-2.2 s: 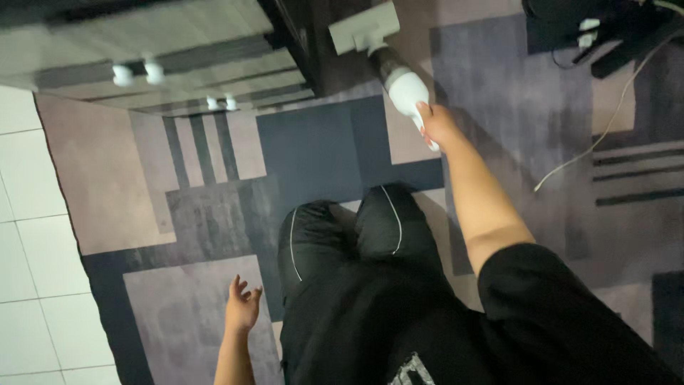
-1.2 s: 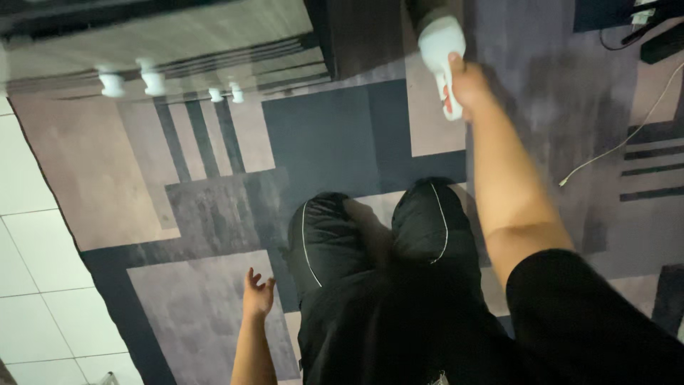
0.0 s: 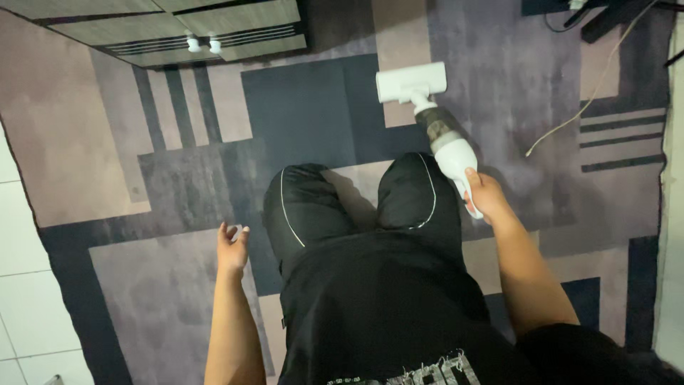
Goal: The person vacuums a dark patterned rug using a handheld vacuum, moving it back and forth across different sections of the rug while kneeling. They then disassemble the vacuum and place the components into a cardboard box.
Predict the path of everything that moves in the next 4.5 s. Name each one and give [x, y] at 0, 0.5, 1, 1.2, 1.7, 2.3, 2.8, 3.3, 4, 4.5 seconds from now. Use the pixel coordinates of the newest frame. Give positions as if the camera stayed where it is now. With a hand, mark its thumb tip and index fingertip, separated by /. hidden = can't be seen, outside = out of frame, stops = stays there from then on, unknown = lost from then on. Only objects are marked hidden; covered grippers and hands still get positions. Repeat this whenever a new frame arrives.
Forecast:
white handheld vacuum body: [453, 155] [445, 9] [471, 125] [462, 145] [462, 6] [491, 154] [491, 127] [522, 26] [488, 233] [510, 169]
white vacuum floor head: [411, 82] [421, 59] [430, 39] [431, 61] [448, 64] [470, 69] [475, 44] [479, 87] [484, 142] [509, 88]
left hand: [246, 229]/[224, 223] [247, 211]/[223, 203] [356, 106]/[340, 98] [396, 97]/[380, 92] [335, 135]/[316, 127] [325, 155]/[313, 146] [325, 149]/[315, 140] [294, 149]/[281, 144] [344, 145]/[330, 133] [320, 150]/[308, 138]
right hand: [468, 170]/[462, 185] [459, 21]/[451, 47] [490, 146]/[484, 163] [477, 160]/[476, 170] [471, 22]/[454, 46] [505, 173]/[493, 190] [505, 149]/[492, 165] [544, 9]/[528, 35] [500, 255]/[485, 263] [523, 188]/[502, 204]

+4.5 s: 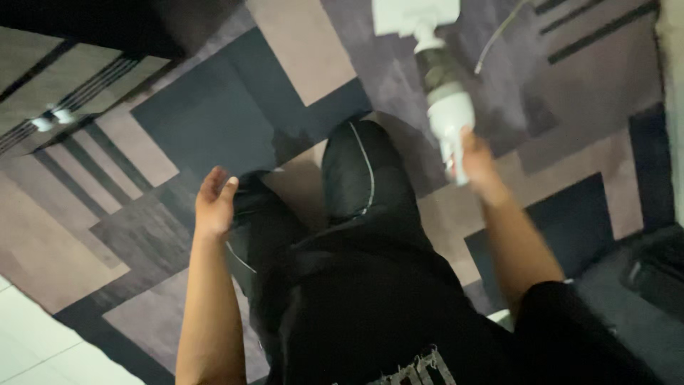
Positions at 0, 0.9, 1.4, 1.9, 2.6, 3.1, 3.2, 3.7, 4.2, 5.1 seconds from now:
white handheld vacuum body: [449, 109] [452, 98] [474, 197] [441, 22] outside [470, 113] [471, 102] outside [242, 48] [258, 129]
white vacuum floor head: [416, 13] [416, 5] [423, 113] outside [356, 33] [371, 57] [370, 52] outside [212, 11] [221, 46]
left hand: [231, 178]/[218, 167] [204, 208]/[190, 195] [201, 214]/[189, 203] [223, 181]/[207, 170] [213, 203]/[197, 193] [235, 186]/[221, 168] [232, 191]/[219, 174] [206, 202]/[197, 191] [253, 120]/[250, 114] [267, 158]/[289, 156]
right hand: [466, 129]/[453, 149] [469, 114]/[456, 134] [493, 214]/[482, 226] [468, 28]/[471, 58] [353, 12]/[350, 40] [496, 122]/[499, 144] [498, 112]/[507, 136] outside/[357, 23] [256, 60]/[262, 92] [306, 167]/[302, 158]

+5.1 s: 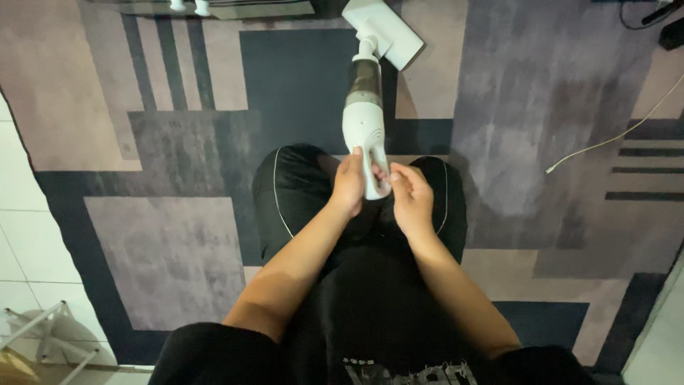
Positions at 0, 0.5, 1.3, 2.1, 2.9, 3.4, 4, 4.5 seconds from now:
white handheld vacuum body: [363, 118] [359, 53] [394, 137] outside [368, 43] [329, 149] [369, 6] [331, 47]
white vacuum floor head: [383, 31] [439, 7] [410, 43] hidden outside [357, 79] [374, 31] outside
left hand: [357, 146]/[374, 155] [346, 76]/[325, 78] [396, 167]/[381, 175] [379, 13]/[367, 34] [371, 75]/[372, 88] [325, 171]/[326, 184] [371, 26]/[368, 53] [328, 73]/[320, 94]
right hand: [393, 175]/[392, 165] [411, 165]/[408, 158] [447, 187]/[441, 179] [523, 203]/[519, 196] [516, 204]/[515, 194] [448, 212]/[447, 200] [496, 206]/[495, 195] [489, 194]/[490, 183]

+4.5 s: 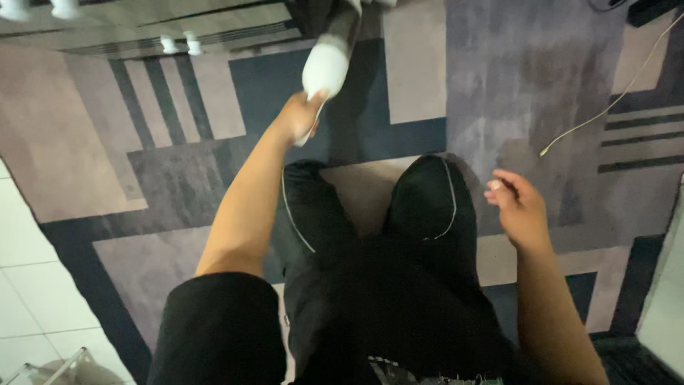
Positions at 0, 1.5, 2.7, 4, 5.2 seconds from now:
white handheld vacuum body: [326, 64] [437, 42] [337, 143] [476, 113] [604, 103]
white vacuum floor head: [374, 3] [532, 19] [421, 122] [566, 105] hidden
left hand: [326, 89]/[320, 109] [424, 48]/[391, 69] [314, 153]/[294, 169] [461, 116]/[431, 129] [594, 114]/[556, 128]
right hand: [496, 183]/[495, 173] [508, 191]/[510, 183] [496, 250]/[502, 237] [512, 257]/[513, 252] [521, 261]/[518, 257]

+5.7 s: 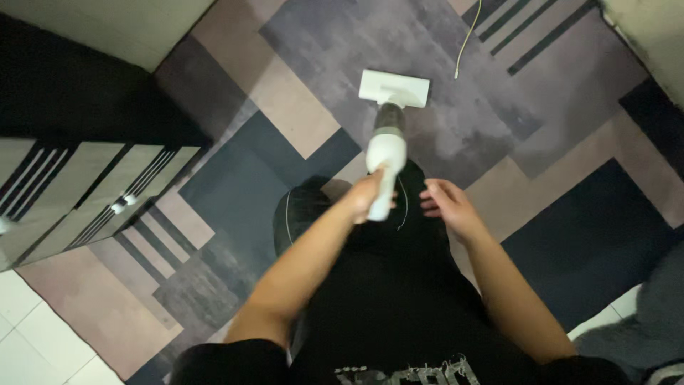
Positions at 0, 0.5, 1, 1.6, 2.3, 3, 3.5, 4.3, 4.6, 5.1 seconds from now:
white handheld vacuum body: [387, 150] [460, 165] [496, 118] [394, 46] [344, 51] [394, 163] [304, 262] [283, 264] [263, 266] [255, 248]
white vacuum floor head: [394, 89] [413, 100] [402, 75] [316, 13] [277, 4] [288, 79] [218, 143] [210, 249] [204, 223] [183, 140]
left hand: [383, 166]/[393, 178] [437, 181]/[442, 187] [292, 158]/[294, 163] [296, 124]/[264, 163] [294, 122]/[265, 161] [293, 121]/[312, 121] [298, 219]/[288, 206] [309, 264]/[287, 238] [300, 265]/[262, 230] [296, 255]/[228, 215]
right hand: [433, 187]/[427, 184] [468, 199]/[466, 197] [526, 123]/[527, 143] [417, 48]/[422, 68] [365, 59]/[367, 74] [417, 196]/[415, 187] [364, 229]/[357, 189] [162, 321]/[131, 245] [208, 273]/[202, 214] [167, 334]/[128, 360]

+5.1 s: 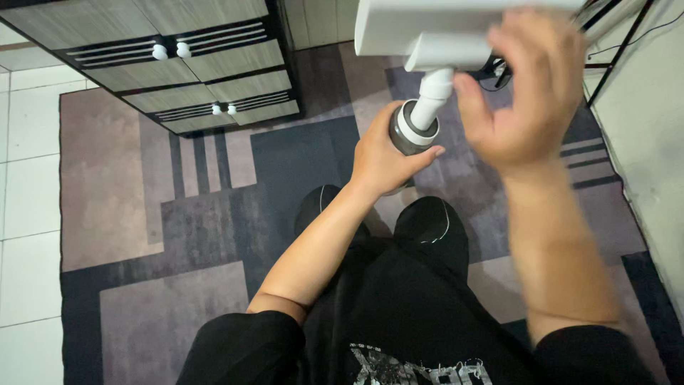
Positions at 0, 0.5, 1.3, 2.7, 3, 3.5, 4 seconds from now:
white handheld vacuum body: [408, 137] [421, 136] [366, 193] hidden hidden hidden hidden
white vacuum floor head: [454, 30] [491, 22] [372, 69] hidden hidden hidden hidden
left hand: [439, 153]/[408, 105] [451, 155]/[427, 92] [389, 195]/[389, 135] unknown
right hand: [446, 84]/[488, 47] [429, 82]/[441, 71] [366, 117]/[362, 104] unknown

